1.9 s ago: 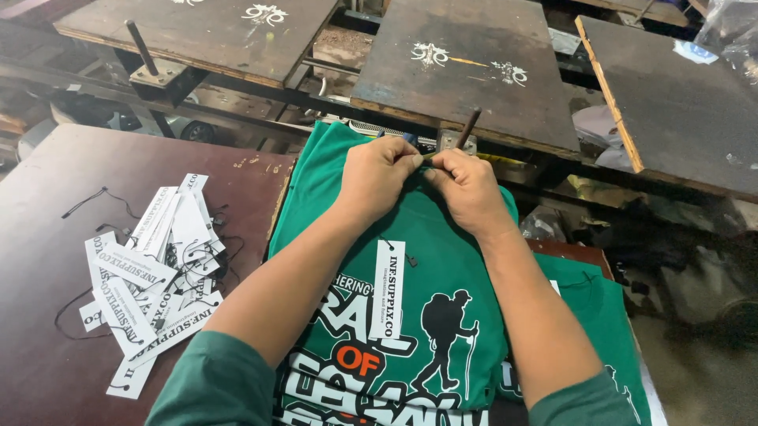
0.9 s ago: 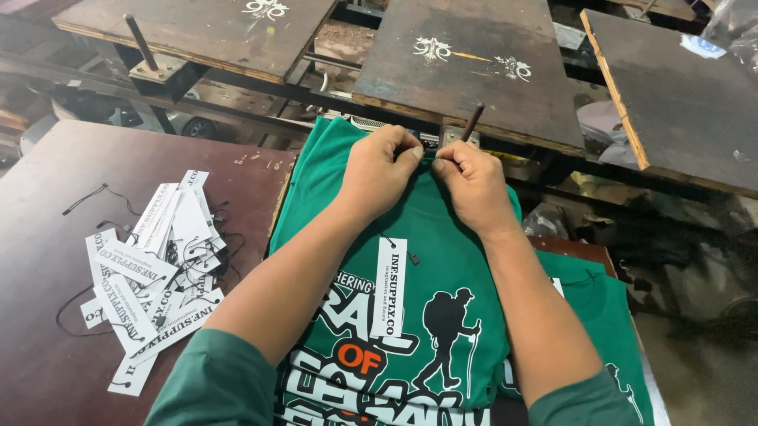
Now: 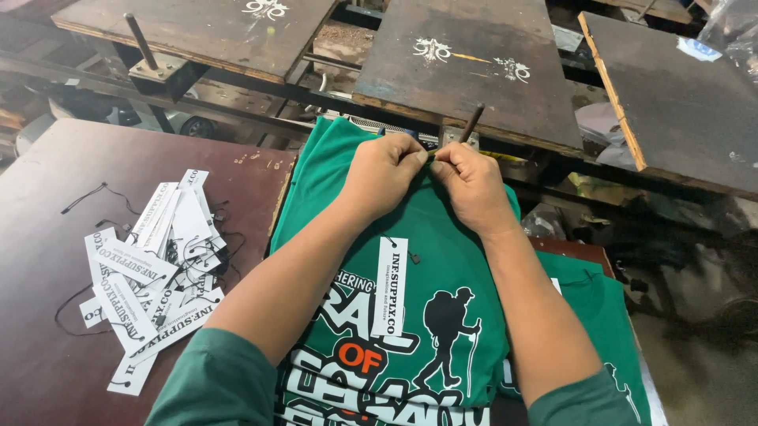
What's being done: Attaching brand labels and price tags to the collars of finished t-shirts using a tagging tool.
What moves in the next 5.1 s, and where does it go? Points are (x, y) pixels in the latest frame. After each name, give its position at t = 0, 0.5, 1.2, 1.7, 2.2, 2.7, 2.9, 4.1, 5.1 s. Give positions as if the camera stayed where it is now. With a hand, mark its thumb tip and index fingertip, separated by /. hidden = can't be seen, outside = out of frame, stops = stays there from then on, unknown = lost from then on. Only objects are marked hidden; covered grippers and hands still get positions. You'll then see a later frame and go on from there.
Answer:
white brand tag with string: (391, 286) (391, 286) (391, 286) (391, 286) (391, 286) (391, 286) (391, 286) (391, 286) (402, 237)
thin tagging needle: (431, 153) (431, 153) (431, 152) (432, 153) (433, 151) (432, 157) (432, 156) (429, 155) (530, 175)
left hand: (421, 154)/(425, 154) (418, 155)/(424, 151) (421, 159)/(422, 157) (423, 156)/(420, 156) (422, 156)/(419, 157) (423, 161)/(420, 161) (429, 163)/(424, 159) (425, 161)/(421, 160) (408, 176)/(416, 170)
right hand: (429, 162)/(432, 167) (430, 161)/(431, 167) (436, 156)/(431, 160) (433, 153)/(441, 160) (447, 149)/(441, 153) (435, 162)/(433, 162) (433, 161)/(433, 161) (430, 161)/(432, 163) (552, 177)/(545, 179)

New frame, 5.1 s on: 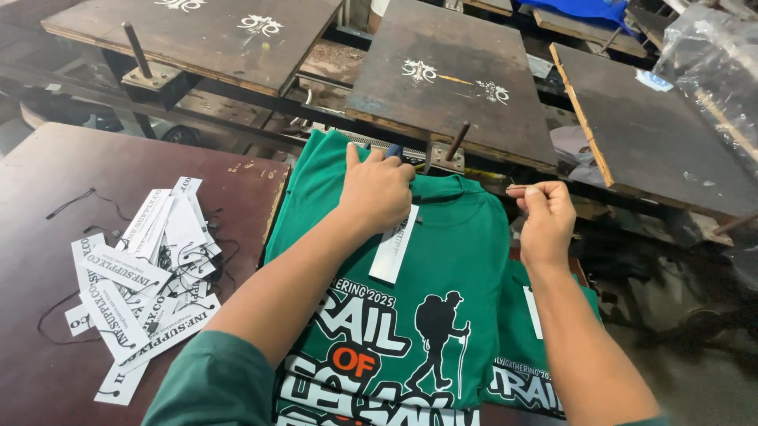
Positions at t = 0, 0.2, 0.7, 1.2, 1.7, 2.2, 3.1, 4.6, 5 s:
green printed t-shirt: (388, 272) (388, 272) (385, 269) (390, 274) (392, 280) (402, 272) (400, 269) (567, 311) (544, 332)
white brand tag with string: (393, 245) (396, 243) (399, 220) (633, 313) stops
thin tagging needle: (512, 188) (512, 190) (520, 203) (514, 234) (514, 244) hidden hidden hidden hidden
left hand: (399, 187)/(406, 181) (401, 183)/(409, 176) (399, 156)/(390, 156) (432, 223)/(420, 207) (444, 385)/(457, 356) (458, 352)/(470, 325) (413, 382)/(447, 360) (600, 402)/(603, 383) (570, 402)/(579, 390)
right hand: (532, 190)/(526, 191) (531, 193)/(526, 195) (534, 204)/(530, 206) (525, 230)/(522, 230) (529, 242)/(522, 238) (557, 271)/(491, 244) (467, 194)/(467, 171) (628, 266)/(639, 246) (576, 290)/(580, 275)

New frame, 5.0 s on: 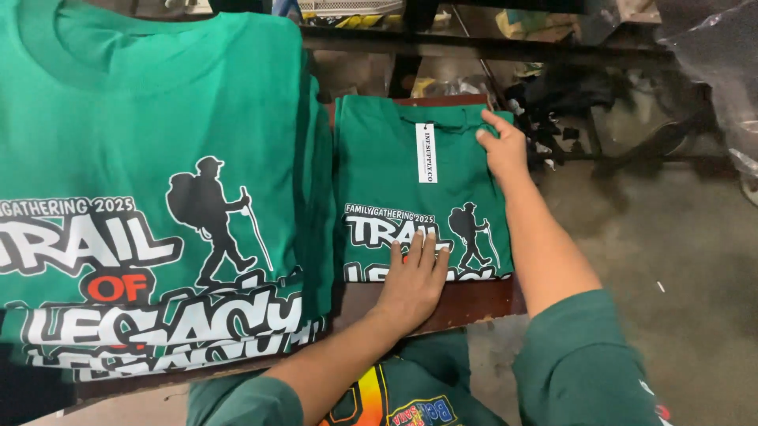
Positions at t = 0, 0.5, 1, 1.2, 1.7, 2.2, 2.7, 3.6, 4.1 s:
green printed t-shirt: (424, 192) (424, 192) (425, 199) (427, 200) (314, 187) stops
left hand: (436, 263)/(445, 249) (441, 267)/(417, 222) (449, 281)/(422, 231) (464, 324)/(450, 258) outside outside outside outside outside
right hand: (478, 134)/(482, 113) (486, 127)/(515, 90) (444, 169)/(461, 141) (446, 165)/(461, 133) (107, 116)/(66, 44) outside outside outside outside

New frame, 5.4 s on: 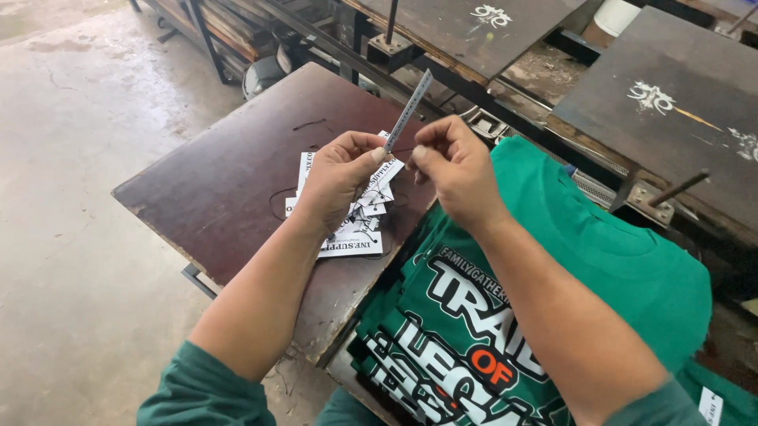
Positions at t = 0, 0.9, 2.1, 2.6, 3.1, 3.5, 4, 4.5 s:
white brand tag with string: (407, 111) (608, 273) (569, 233) (589, 216) (475, 288) (444, 287) (468, 279) (495, 278)
left hand: (383, 152)/(385, 145) (599, 236)/(629, 227) (593, 183)/(622, 153) (609, 163)/(610, 142) (591, 214)/(582, 227) (586, 185)/(585, 180) (613, 201)/(618, 189) (672, 184)/(646, 192)
right hand: (415, 150)/(417, 139) (595, 273)/(609, 216) (564, 194)/(565, 189) (617, 204)/(608, 217) (614, 186)/(613, 197) (618, 181)/(586, 177) (633, 183)/(634, 178) (676, 162)/(666, 164)

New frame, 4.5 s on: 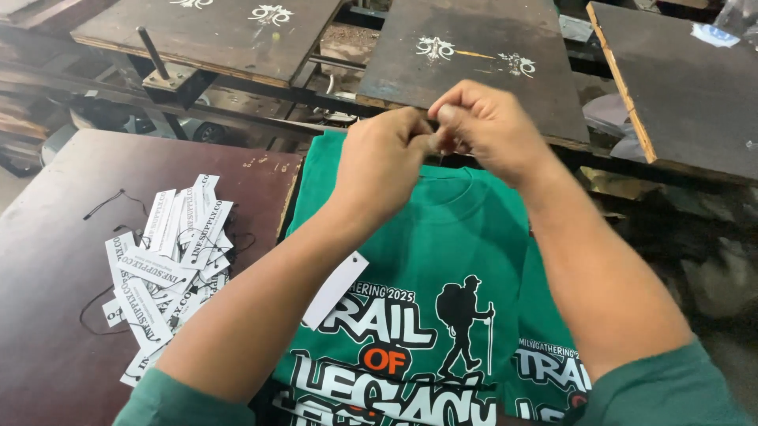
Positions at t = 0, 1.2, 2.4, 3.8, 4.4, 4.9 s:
left hand: (437, 137)/(424, 151) (401, 167)/(397, 167) (403, 157)/(407, 159) (410, 154)/(413, 154) stops
right hand: (437, 114)/(434, 118) (427, 167)/(430, 143) (426, 165)/(425, 167) (429, 158)/(426, 164) stops

